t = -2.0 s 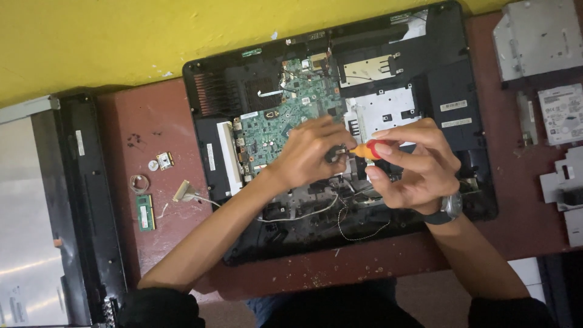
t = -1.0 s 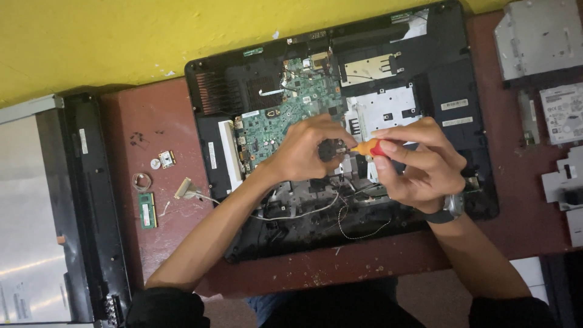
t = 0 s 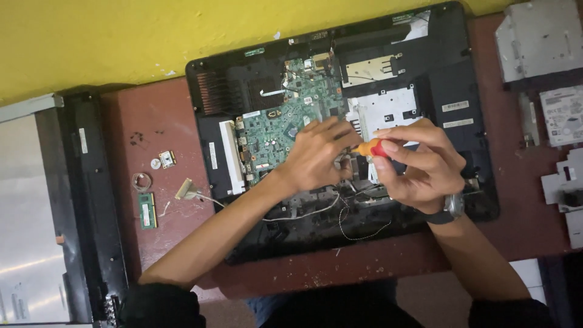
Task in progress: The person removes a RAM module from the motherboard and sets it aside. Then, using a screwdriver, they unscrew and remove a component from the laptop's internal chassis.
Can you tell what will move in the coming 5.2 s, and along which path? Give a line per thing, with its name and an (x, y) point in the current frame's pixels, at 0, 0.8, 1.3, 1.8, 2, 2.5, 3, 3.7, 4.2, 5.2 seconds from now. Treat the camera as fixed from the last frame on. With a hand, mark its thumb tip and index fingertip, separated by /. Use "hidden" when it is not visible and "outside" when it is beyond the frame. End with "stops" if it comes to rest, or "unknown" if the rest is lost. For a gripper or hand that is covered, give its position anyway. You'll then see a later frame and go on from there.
left hand: (343, 162)/(357, 149) (335, 164)/(356, 150) (333, 163)/(357, 150) (333, 163)/(357, 150) (330, 164)/(360, 148) (331, 163)/(359, 147) (337, 156)/(360, 146) stops

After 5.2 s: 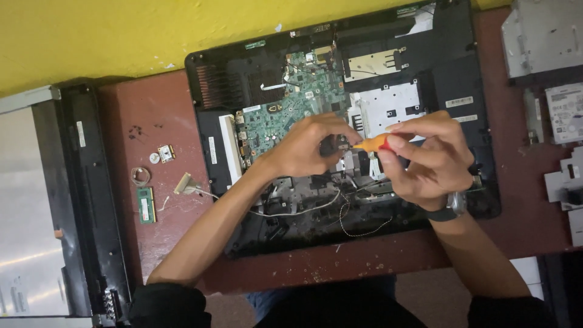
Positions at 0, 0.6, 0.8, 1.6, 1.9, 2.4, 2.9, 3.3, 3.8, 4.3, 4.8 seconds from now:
left hand: (339, 153)/(360, 143) (362, 169)/(363, 139) (362, 168)/(362, 138) (367, 172)/(364, 137) (363, 174)/(364, 138) (369, 174)/(365, 136) (345, 161)/(360, 139) (333, 156)/(357, 136) stops

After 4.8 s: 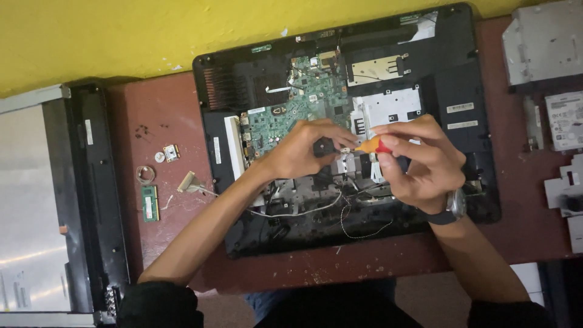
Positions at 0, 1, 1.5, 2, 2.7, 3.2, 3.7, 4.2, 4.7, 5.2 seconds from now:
left hand: (337, 157)/(358, 142) (338, 156)/(355, 138) (338, 156)/(350, 134) (340, 159)/(357, 146) stops

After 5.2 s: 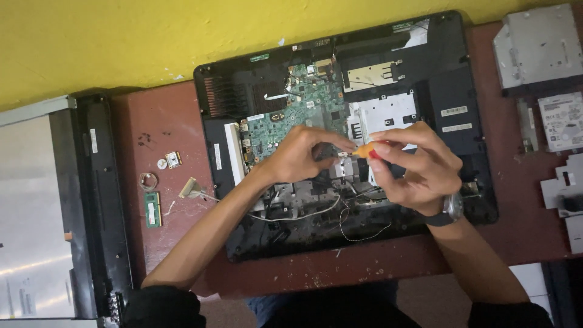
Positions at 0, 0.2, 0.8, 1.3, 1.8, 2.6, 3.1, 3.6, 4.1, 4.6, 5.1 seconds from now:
left hand: (337, 160)/(355, 147) (337, 160)/(356, 146) (337, 161)/(355, 148) (338, 160)/(357, 147) (338, 159)/(356, 146) (337, 160)/(356, 147) (337, 160)/(355, 146) (338, 159)/(355, 147) (340, 157)/(357, 140) (347, 161)/(358, 152) (350, 161)/(357, 154)
right hand: (369, 159)/(375, 150) (367, 160)/(377, 149) (375, 159)/(379, 152) (377, 156)/(383, 150) (373, 163)/(382, 157) (371, 162)/(372, 166) (368, 169)/(377, 160) (369, 164)/(381, 158) (374, 160)/(384, 149) (367, 156)/(380, 145) (372, 154)/(384, 142)

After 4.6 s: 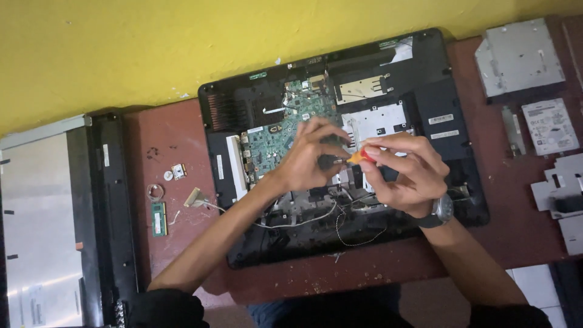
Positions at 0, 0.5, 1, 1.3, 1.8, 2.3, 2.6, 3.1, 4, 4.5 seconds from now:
orange screwdriver with red cap: (361, 156) (363, 155) (361, 156) (362, 154) (360, 156) (370, 150) (380, 145) (373, 143) (370, 151) (339, 111)
left hand: (343, 169)/(352, 160) (345, 168)/(351, 162) (344, 166)/(347, 162) (344, 167)/(347, 163) (345, 166)/(347, 161) (341, 163)/(342, 159) (312, 161)/(311, 159) (195, 167)/(199, 168) (169, 153)/(185, 150) (173, 148)/(173, 143)
right hand: (359, 162)/(368, 151) (363, 161)/(373, 148) (359, 162)/(367, 153) (363, 160)/(374, 147) (359, 160)/(369, 149) (369, 157)/(386, 144) (391, 146)/(411, 133) (385, 137)/(402, 120) (382, 143)/(400, 130) (356, 90)/(378, 68)

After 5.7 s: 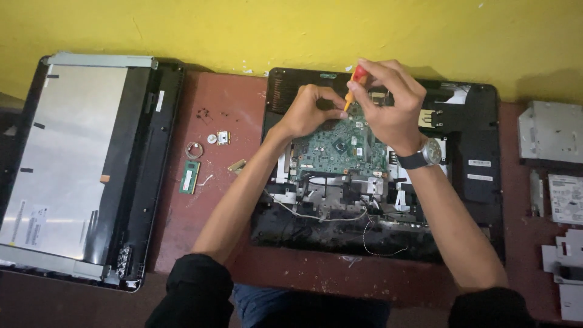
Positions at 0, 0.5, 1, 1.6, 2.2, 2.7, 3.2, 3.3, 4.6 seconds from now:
left hand: (350, 116)/(349, 111) (350, 115)/(349, 111) (339, 116)/(348, 111) (338, 113)/(347, 111) (332, 110)/(347, 106) (321, 75)/(341, 84) (342, 116)/(349, 110) stops
right hand: (351, 79)/(358, 61) (350, 82)/(357, 67) (348, 76)/(363, 72) (354, 81)/(365, 80) (357, 79)/(363, 76) (360, 80)/(365, 72) (362, 83)/(367, 76) (362, 82)/(364, 74) (361, 89)/(362, 80)

